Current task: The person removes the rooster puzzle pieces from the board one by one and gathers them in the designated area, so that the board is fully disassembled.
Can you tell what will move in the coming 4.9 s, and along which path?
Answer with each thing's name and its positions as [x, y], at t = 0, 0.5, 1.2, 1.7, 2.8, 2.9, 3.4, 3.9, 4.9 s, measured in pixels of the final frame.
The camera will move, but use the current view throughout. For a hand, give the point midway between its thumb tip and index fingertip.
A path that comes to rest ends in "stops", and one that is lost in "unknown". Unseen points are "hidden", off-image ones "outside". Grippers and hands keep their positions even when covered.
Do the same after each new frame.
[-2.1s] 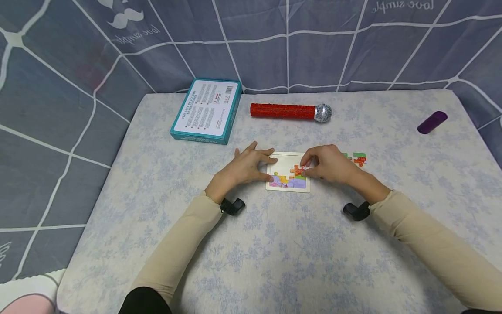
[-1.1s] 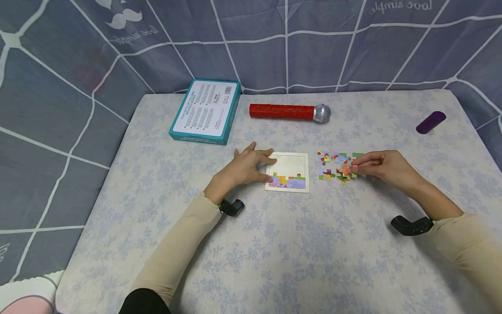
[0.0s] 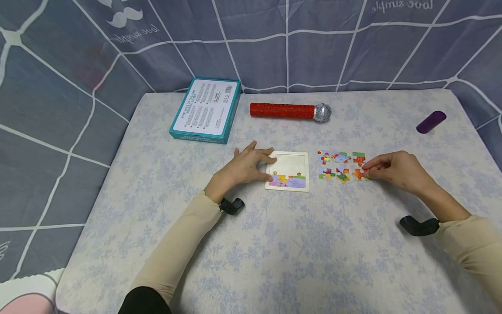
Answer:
purple and pink puzzle piece: [275, 181] [275, 181] [275, 181] [275, 181] [274, 180] [275, 180] [284, 181] [323, 190] [326, 191]
right hand: [363, 172] [340, 161] [277, 178] [277, 180] [277, 180] [277, 179] [289, 178] [326, 188] [329, 188]

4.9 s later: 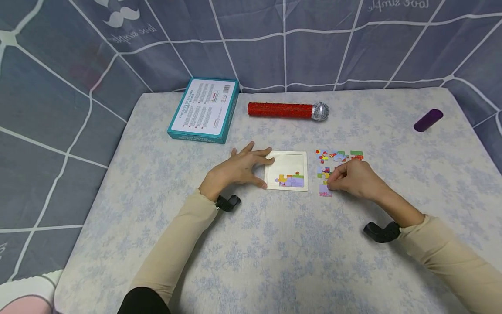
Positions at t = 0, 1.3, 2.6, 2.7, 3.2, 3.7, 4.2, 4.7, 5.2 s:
yellow and purple puzzle piece: [284, 181] [284, 181] [305, 176] [319, 178] [346, 190] stops
right hand: [327, 187] [287, 179] [310, 174] [321, 175] [350, 186] [349, 188] [323, 175] [296, 176] [297, 177]

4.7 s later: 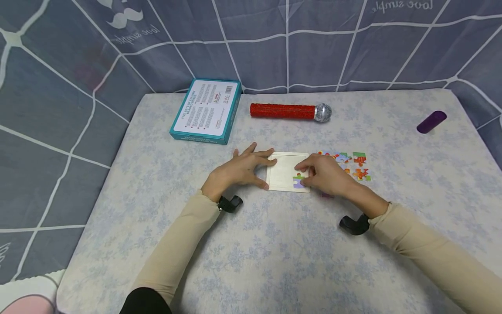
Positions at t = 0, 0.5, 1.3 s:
purple and green puzzle piece: [299, 182] [300, 182] [358, 192]
right hand: [298, 177] [299, 178] [352, 180]

